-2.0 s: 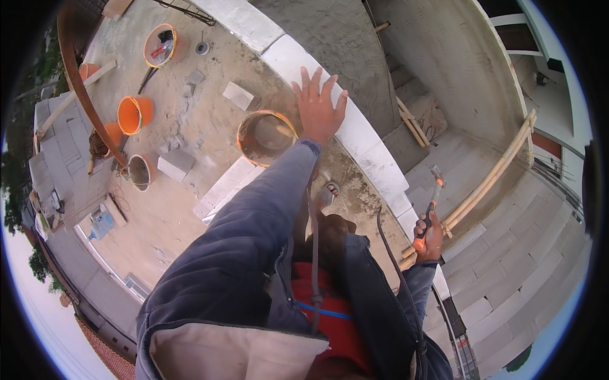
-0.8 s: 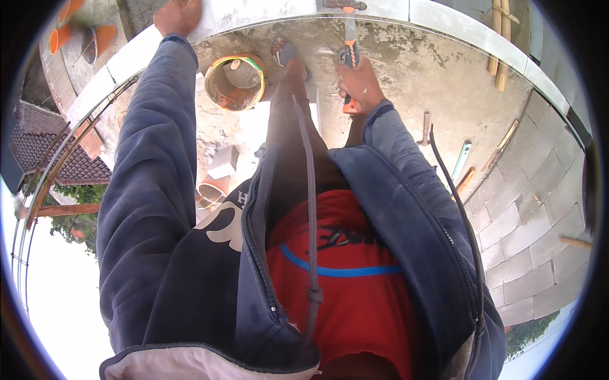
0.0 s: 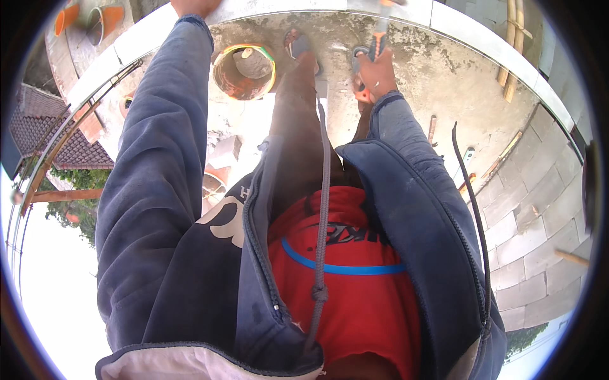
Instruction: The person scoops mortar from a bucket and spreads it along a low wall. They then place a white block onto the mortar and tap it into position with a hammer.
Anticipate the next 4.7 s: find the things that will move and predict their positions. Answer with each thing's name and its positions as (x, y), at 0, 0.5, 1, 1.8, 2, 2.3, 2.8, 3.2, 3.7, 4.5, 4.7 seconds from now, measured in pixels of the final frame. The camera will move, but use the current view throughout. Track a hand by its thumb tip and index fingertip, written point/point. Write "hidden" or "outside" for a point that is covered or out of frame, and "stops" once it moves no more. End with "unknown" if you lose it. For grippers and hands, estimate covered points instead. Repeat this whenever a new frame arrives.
hammer with orange and black handle: (377, 43) (372, 40) (406, 68) (142, 23) outside outside outside (141, 27) (128, 21) outside outside
long white concrete block: (238, 8) (235, 8) (222, 5) (196, 10) (202, 1) (201, 1) (202, 4) (200, 4) (201, 8) (202, 6) (201, 3)
right hand: (363, 58)/(369, 55) (362, 61)/(370, 57) (409, 103)/(414, 91) (156, 4)/outside outside outside outside (155, 0)/(133, 9) (145, 2)/(128, 3) outside outside

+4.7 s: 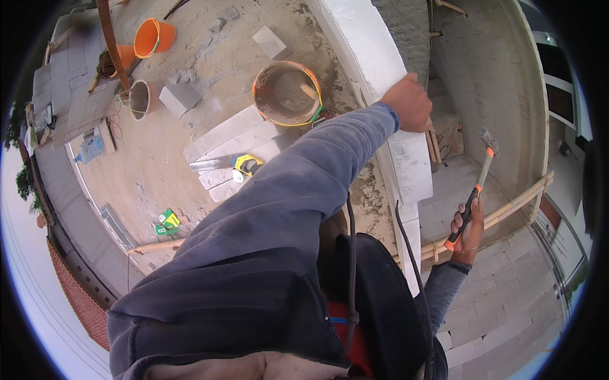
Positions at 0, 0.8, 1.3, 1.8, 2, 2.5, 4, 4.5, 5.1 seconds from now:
hammer with orange and black handle: (476, 190) (387, 276) (385, 227) (386, 221) (373, 209) (382, 216) (442, 73) (437, 84) (432, 51)
long white concrete block: (392, 85) (395, 116) (392, 118) (390, 120) (388, 120) (388, 119) (397, 86) stops
left hand: (425, 119)/(409, 111) (420, 101)/(405, 86) (422, 101)/(407, 86) (420, 100)/(406, 86) (420, 101)/(404, 87) (421, 102)/(407, 87) (399, 94)/(353, 59) stops
right hand: (476, 199)/(472, 195) (372, 267)/(369, 273) (373, 222)/(376, 225) (371, 213)/(374, 217) (361, 211)/(367, 212) (367, 214)/(372, 215) (432, 90)/(445, 85) (419, 89)/(428, 74) (435, 78)/(444, 68)

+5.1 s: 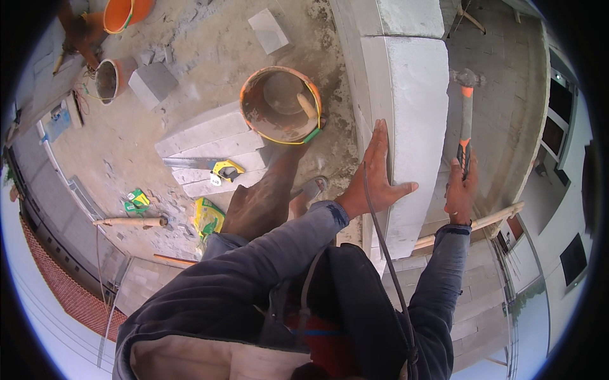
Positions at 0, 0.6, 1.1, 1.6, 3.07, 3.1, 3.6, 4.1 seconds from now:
hammer with orange and black handle: (465, 128) (463, 184) (432, 210) (405, 247) (413, 221) (413, 221) (415, 269) (382, 256)
left hand: (414, 186)/(379, 123) (409, 168)/(369, 108) (401, 207)/(384, 158) (395, 197)/(378, 154) (398, 206)/(390, 172) (398, 205)/(389, 171) (398, 216)/(373, 174) (385, 205)/(365, 171)
right hand: (456, 162)/(468, 149) (450, 216)/(472, 207) (422, 233)/(436, 224) (398, 265)/(408, 259) (406, 234)/(417, 217) (405, 233)/(417, 216) (399, 279)/(410, 273) (378, 275)/(387, 267)

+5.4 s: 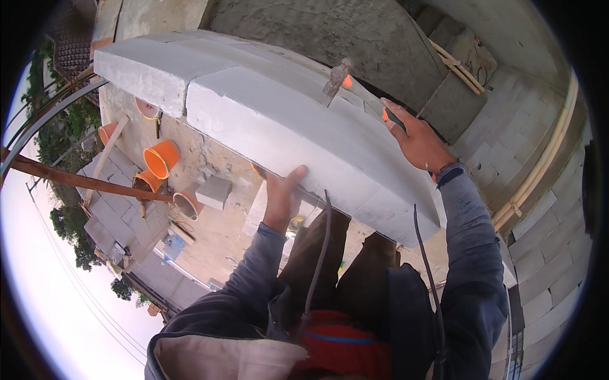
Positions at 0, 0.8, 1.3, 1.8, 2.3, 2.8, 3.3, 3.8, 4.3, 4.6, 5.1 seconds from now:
hammer with orange and black handle: (369, 100) (390, 131) (383, 98) (429, 130) (463, 211) (437, 217) (437, 225) (438, 230) (423, 221) (298, 169) (241, 117)
left hand: (302, 170)/(288, 144) (302, 164)/(287, 142) (295, 161)/(282, 139) (301, 158)/(285, 137) (330, 165)/(300, 138) (323, 152)/(281, 134) (356, 175)/(338, 147) (356, 173)/(333, 148) (321, 156)/(277, 135) (296, 136)/(258, 122) (301, 141)/(259, 131)
right hand: (391, 121)/(388, 99) (409, 154)/(405, 128) (397, 125)/(393, 103) (433, 153)/(435, 128) (465, 243)/(473, 227) (449, 243)/(447, 231) (450, 248)/(448, 239) (447, 251)/(446, 241) (434, 253)/(437, 234) (356, 210)/(331, 190) (289, 143)/(263, 116)

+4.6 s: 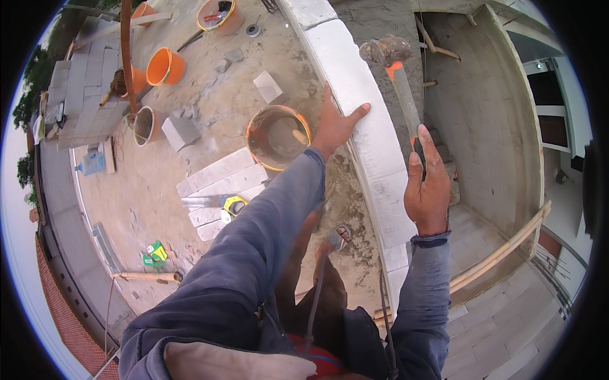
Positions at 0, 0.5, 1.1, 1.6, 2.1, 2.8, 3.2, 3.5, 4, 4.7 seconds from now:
hammer with orange and black handle: (405, 104) (366, 62) (385, 262) (375, 317) (366, 276) (368, 266) (368, 267) (370, 277) (360, 262) (358, 259)
left hand: (368, 106)/(330, 84) (370, 111)/(328, 89) (375, 118)/(331, 96) (384, 163)/(359, 135) (380, 159)/(351, 129) (383, 163)/(350, 127) (386, 160)/(376, 141) (393, 203)/(377, 168) (392, 208)/(382, 181) (392, 211)/(365, 175)
right hand: (414, 156)/(417, 127) (385, 97)/(383, 72) (373, 292)/(376, 285) (379, 316)/(370, 316) (373, 273)/(367, 271) (369, 266)/(362, 262) (370, 268)/(365, 264) (372, 272)/(368, 269) (362, 258)/(357, 256) (361, 258)/(358, 255)

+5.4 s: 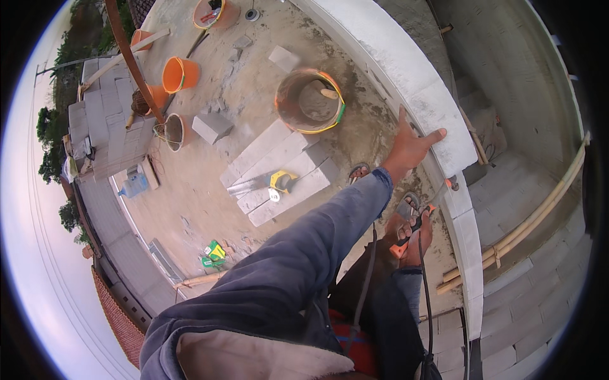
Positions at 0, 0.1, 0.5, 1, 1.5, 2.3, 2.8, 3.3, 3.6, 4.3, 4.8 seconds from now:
hammer with orange and black handle: (426, 211) (433, 220) (424, 202) (414, 202) (437, 226) (449, 288) (490, 156) (413, 58) (467, 154) (460, 297) (444, 206)
left hand: (441, 132)/(403, 107) (443, 134)/(402, 110) (446, 145)/(413, 111) (442, 134)/(442, 127) (417, 136)/(394, 120) (309, 237)/(295, 220) (411, 114)/(382, 113) (408, 83)/(389, 79) (404, 84)/(389, 83) (393, 115)/(382, 85) (403, 86)/(407, 43)
right hand: (429, 212)/(422, 212) (434, 220)/(427, 221) (422, 202)/(418, 204) (416, 196)/(412, 199) (431, 233)/(429, 233) (442, 311)/(451, 299) (497, 204)/(501, 176) (450, 104)/(438, 70) (473, 205)/(479, 194) (445, 321)/(449, 316) (425, 248)/(432, 245)

